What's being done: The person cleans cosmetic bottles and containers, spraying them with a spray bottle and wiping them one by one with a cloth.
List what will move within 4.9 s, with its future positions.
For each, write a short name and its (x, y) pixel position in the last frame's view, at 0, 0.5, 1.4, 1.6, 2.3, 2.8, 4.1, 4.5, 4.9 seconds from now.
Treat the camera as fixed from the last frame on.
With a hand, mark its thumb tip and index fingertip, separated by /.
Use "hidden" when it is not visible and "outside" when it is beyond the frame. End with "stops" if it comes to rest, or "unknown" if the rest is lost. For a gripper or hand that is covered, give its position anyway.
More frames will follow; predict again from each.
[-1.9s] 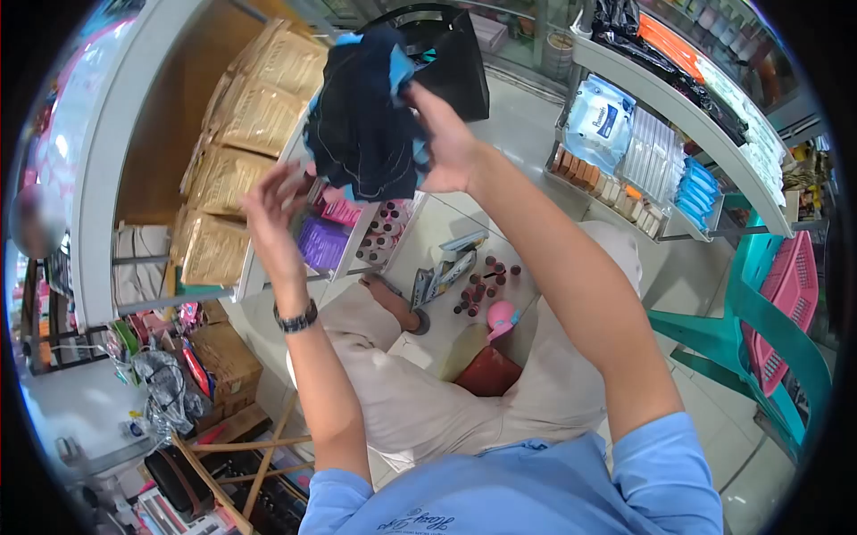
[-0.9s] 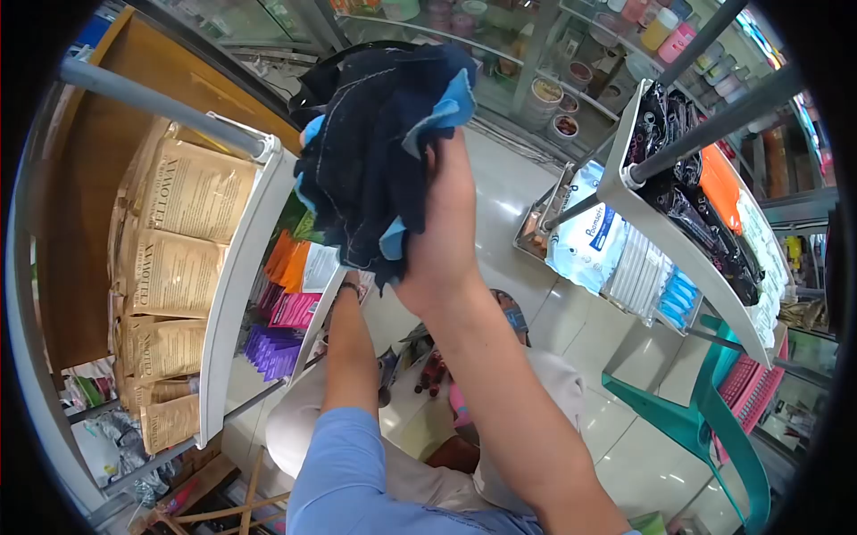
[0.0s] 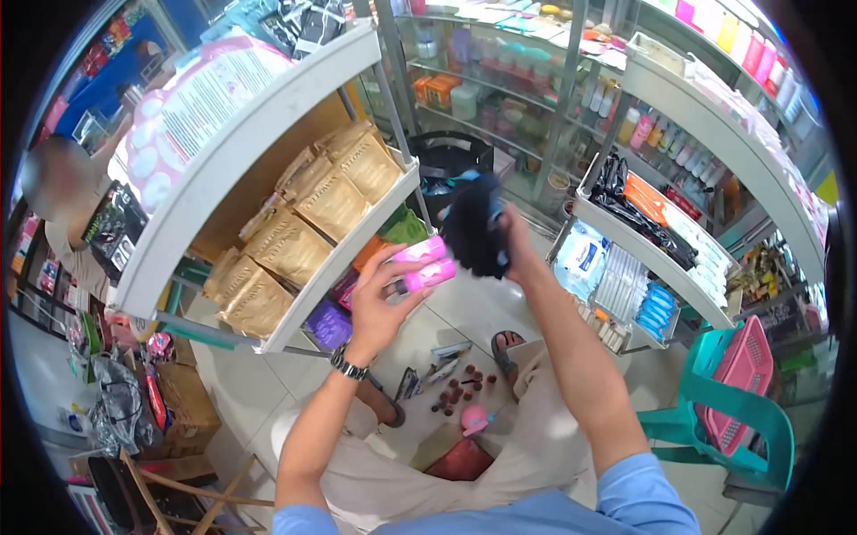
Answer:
dark navy and light blue cloth: (477, 227) (419, 262) (423, 274) (433, 284) (437, 267) (439, 266) (465, 270) (492, 238) (501, 230)
pink bottle with black cap: (420, 251) (379, 269) (402, 302) (405, 308) (401, 306) hidden (440, 322) (455, 351) (495, 359)
pink bottle with black cap: (427, 277) (385, 289) (397, 264) (405, 269) (410, 266) (424, 259) (449, 280) (475, 313) (479, 385)
left hand: (425, 295)/(420, 273) (403, 295)/(383, 255) (382, 249)/(388, 230) (396, 255)/(401, 237) (396, 265)/(392, 256) (425, 277)/(416, 265) (451, 306)/(448, 260) (485, 319)/(474, 309) (491, 363)/(491, 356)
right hand: (492, 206)/(468, 212) (408, 255)/(412, 250) (407, 266)/(411, 250) (413, 261)/(415, 260) (423, 242)/(424, 254) (446, 236)/(425, 251) (462, 261)/(467, 266) (494, 255)/(506, 252) (511, 246)/(520, 240)

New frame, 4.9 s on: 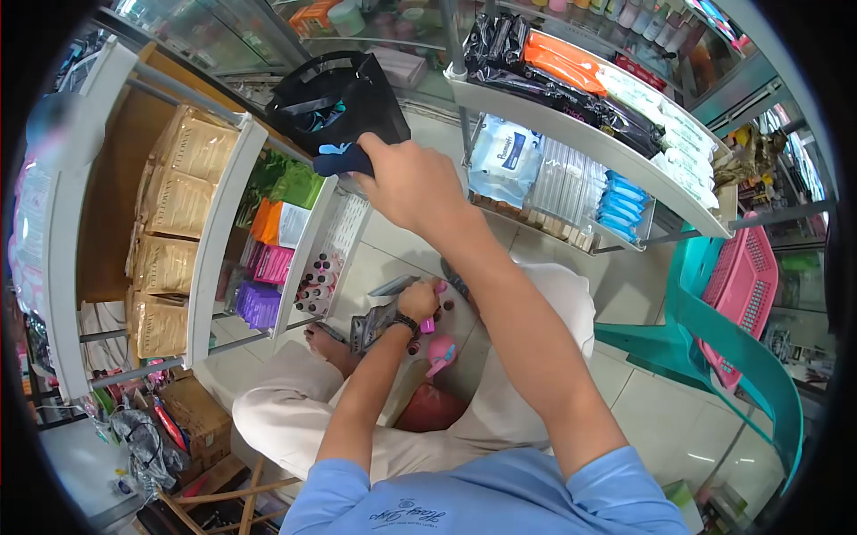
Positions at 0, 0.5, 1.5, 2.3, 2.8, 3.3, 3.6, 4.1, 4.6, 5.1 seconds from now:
dark navy and light blue cloth: (345, 160) (361, 144) (282, 357) (285, 330) (283, 342) (296, 339) (296, 339) (322, 202) (382, 140) (390, 144)
pink bottle with black cap: (427, 322) (394, 333) (266, 371) (277, 366) (294, 354) (285, 353) (286, 348) (293, 350) (418, 297) (433, 298)
left hand: (434, 295)/(434, 286) (428, 295)/(423, 282) (240, 372)/(228, 368) (286, 375)/(252, 367) (305, 367)/(281, 346) (298, 368)/(268, 356) (302, 364)/(270, 359) (307, 350)/(272, 347) (417, 308)/(415, 289) (446, 294)/(447, 286)
right hand: (364, 176)/(379, 162) (374, 158)/(396, 151) (265, 357)/(282, 353) (275, 289)/(272, 325) (276, 335)/(279, 314) (291, 333)/(291, 312) (278, 331)/(283, 318) (349, 132)/(286, 154) (390, 85)/(373, 114) (369, 99)/(378, 134)

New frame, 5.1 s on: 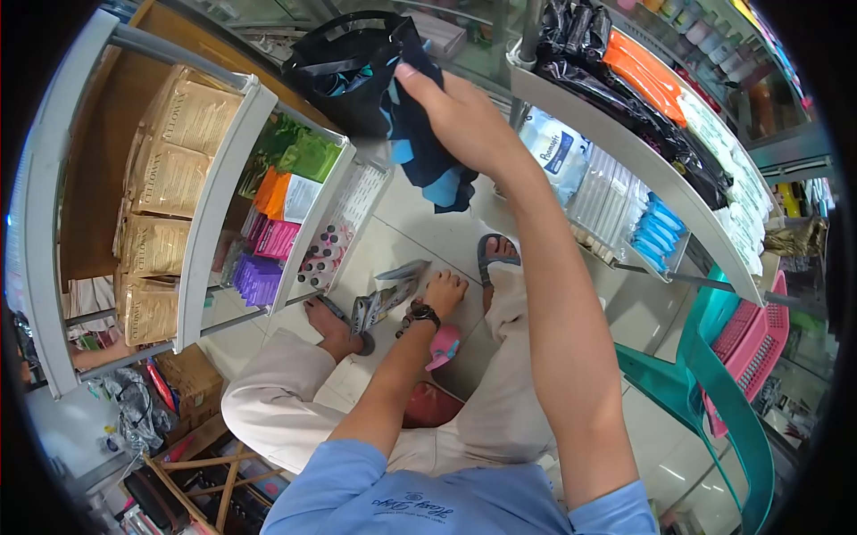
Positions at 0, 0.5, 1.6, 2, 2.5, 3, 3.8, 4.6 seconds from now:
dark navy and light blue cloth: (426, 134) (431, 84) (413, 91) (326, 291) (315, 265) (279, 215) (274, 262) (287, 233)
clear bottle with red label and black cap: hidden hidden (370, 230) (285, 306) (277, 272) (232, 297) (225, 278) (223, 295)
left hand: (457, 286)/(460, 278) (379, 231)/(378, 223) (355, 236)/(352, 222) (271, 286)/(256, 268) (268, 300)/(242, 273) (257, 299)/(220, 280) (237, 286)/(216, 290) (247, 298)/(209, 291)
right hand: (406, 75)/(411, 118) (459, 23)/(417, 57) (442, 38)/(403, 70) (304, 246)/(305, 265) (287, 236)/(298, 256) (286, 172)/(261, 209) (262, 263)/(260, 234) (283, 237)/(285, 204)

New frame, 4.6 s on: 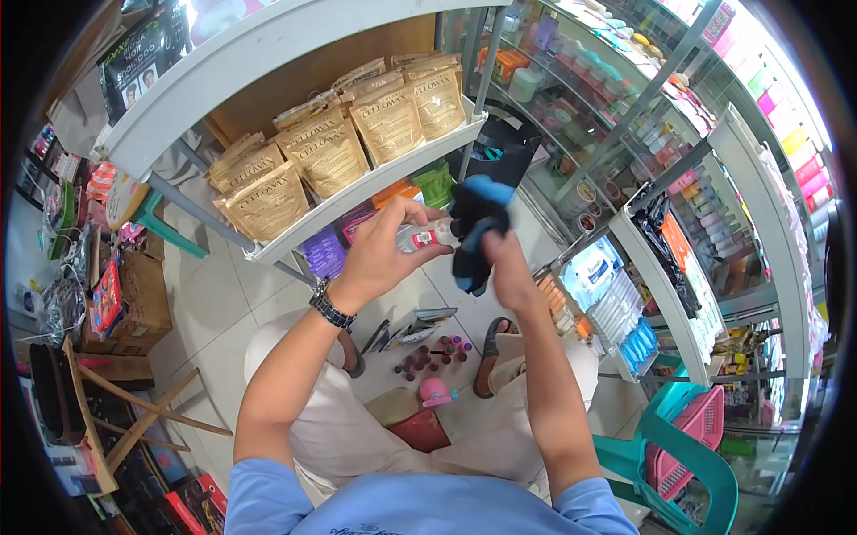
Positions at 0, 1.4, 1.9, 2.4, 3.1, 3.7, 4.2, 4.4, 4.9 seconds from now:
dark navy and light blue cloth: (478, 230) (467, 242) (473, 251) (469, 250) (480, 261) (505, 211) (495, 232) (504, 231) (485, 208)
clear bottle with red label and black cap: (426, 237) (440, 221) (446, 227) (444, 228) (447, 231) (476, 276) (464, 305) (461, 313) (455, 327)
left hand: (441, 252)/(423, 226) (446, 242)/(436, 199) (446, 226)/(442, 192) (449, 228)/(447, 215) (453, 214)/(447, 204) (492, 286)/(491, 267) (475, 324)/(478, 319) (470, 324)/(469, 323) (390, 251)/(380, 252)
right hand: (485, 231)/(483, 211) (461, 223)/(444, 228) (470, 224)/(446, 238) (462, 236)/(454, 232) (475, 226)/(459, 250) (504, 230)/(518, 229) (505, 247)/(516, 239) (512, 245)/(522, 239) (502, 219)/(506, 217)

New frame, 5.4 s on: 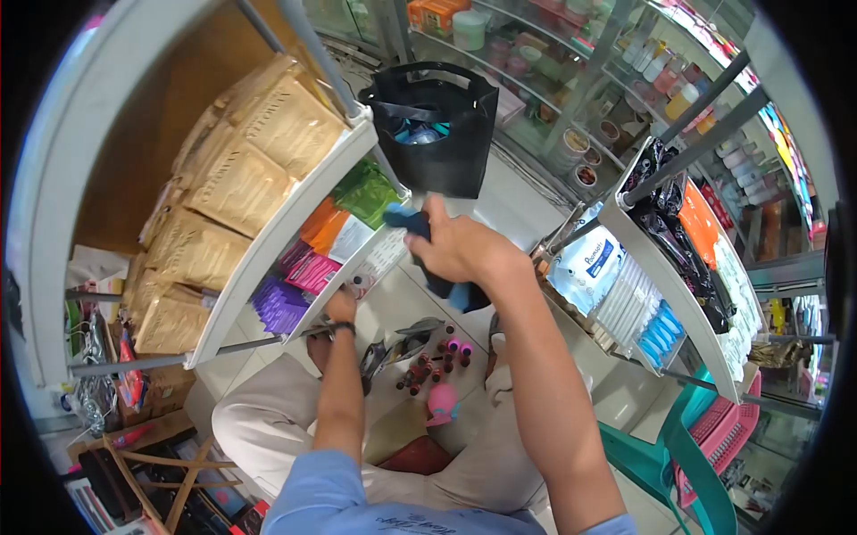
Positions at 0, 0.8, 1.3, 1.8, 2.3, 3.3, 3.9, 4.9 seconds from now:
dark navy and light blue cloth: (435, 254) (421, 324) (351, 424) (377, 393) (401, 384) (390, 392) (426, 338) (492, 237)
pink bottle with black cap: hidden (304, 356) (368, 375) (387, 354) (420, 330) (374, 343) (384, 343) (466, 336)
left hand: (348, 286)/(340, 284) (237, 389)/(238, 374) (306, 407)/(303, 397) (332, 406)/(326, 388) (351, 414)/(331, 396) (346, 390)/(338, 378) (367, 389)/(351, 372) (469, 341)/(474, 333)
right hand: (422, 246)/(439, 244) (409, 293)/(354, 278) (358, 408)/(343, 382) (371, 386)/(373, 367) (397, 362)/(388, 351) (367, 384)/(376, 359) (419, 325)/(422, 301) (486, 247)/(502, 233)

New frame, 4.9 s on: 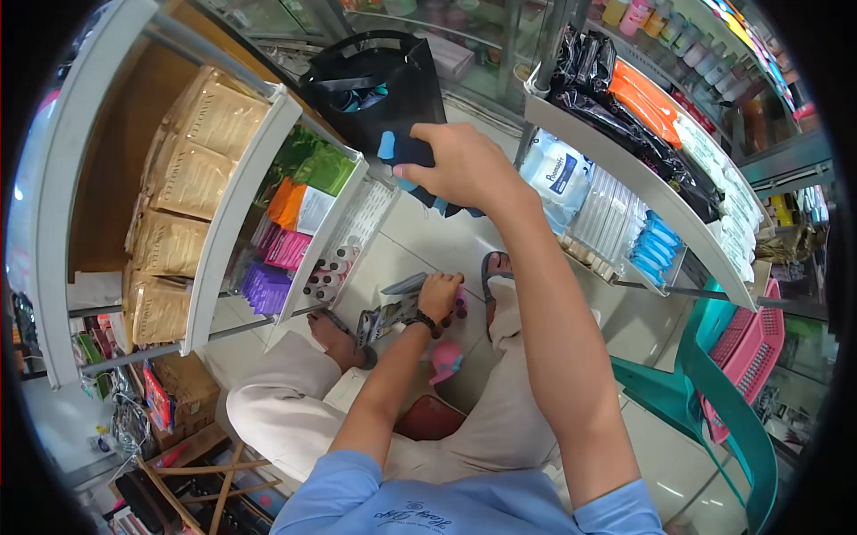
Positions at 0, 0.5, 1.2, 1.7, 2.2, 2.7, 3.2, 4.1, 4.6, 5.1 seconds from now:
dark navy and light blue cloth: (415, 163) (397, 148) (378, 199) (389, 205) (377, 214) (382, 216) (424, 216) (327, 286) (303, 256) (291, 254)
small dark-capped bottle: hidden hidden hidden hidden hidden hidden (322, 277) (265, 328) (255, 324) (268, 324)
left hand: (457, 290)/(459, 281) (456, 279)/(456, 273) (316, 271)/(320, 265) (323, 266)/(320, 259) (329, 251)/(324, 251) (334, 264)/(334, 260) (335, 286)/(319, 278) (271, 312)/(240, 295) (264, 316)/(255, 303) (275, 318)/(260, 311)
right hand: (409, 173)/(427, 158) (387, 147)/(398, 127) (385, 194)/(396, 191) (394, 203)/(408, 197) (391, 216)/(401, 214) (389, 213)/(402, 210) (409, 222)/(421, 205) (323, 264)/(310, 262) (288, 222)/(293, 226) (280, 221)/(281, 230)

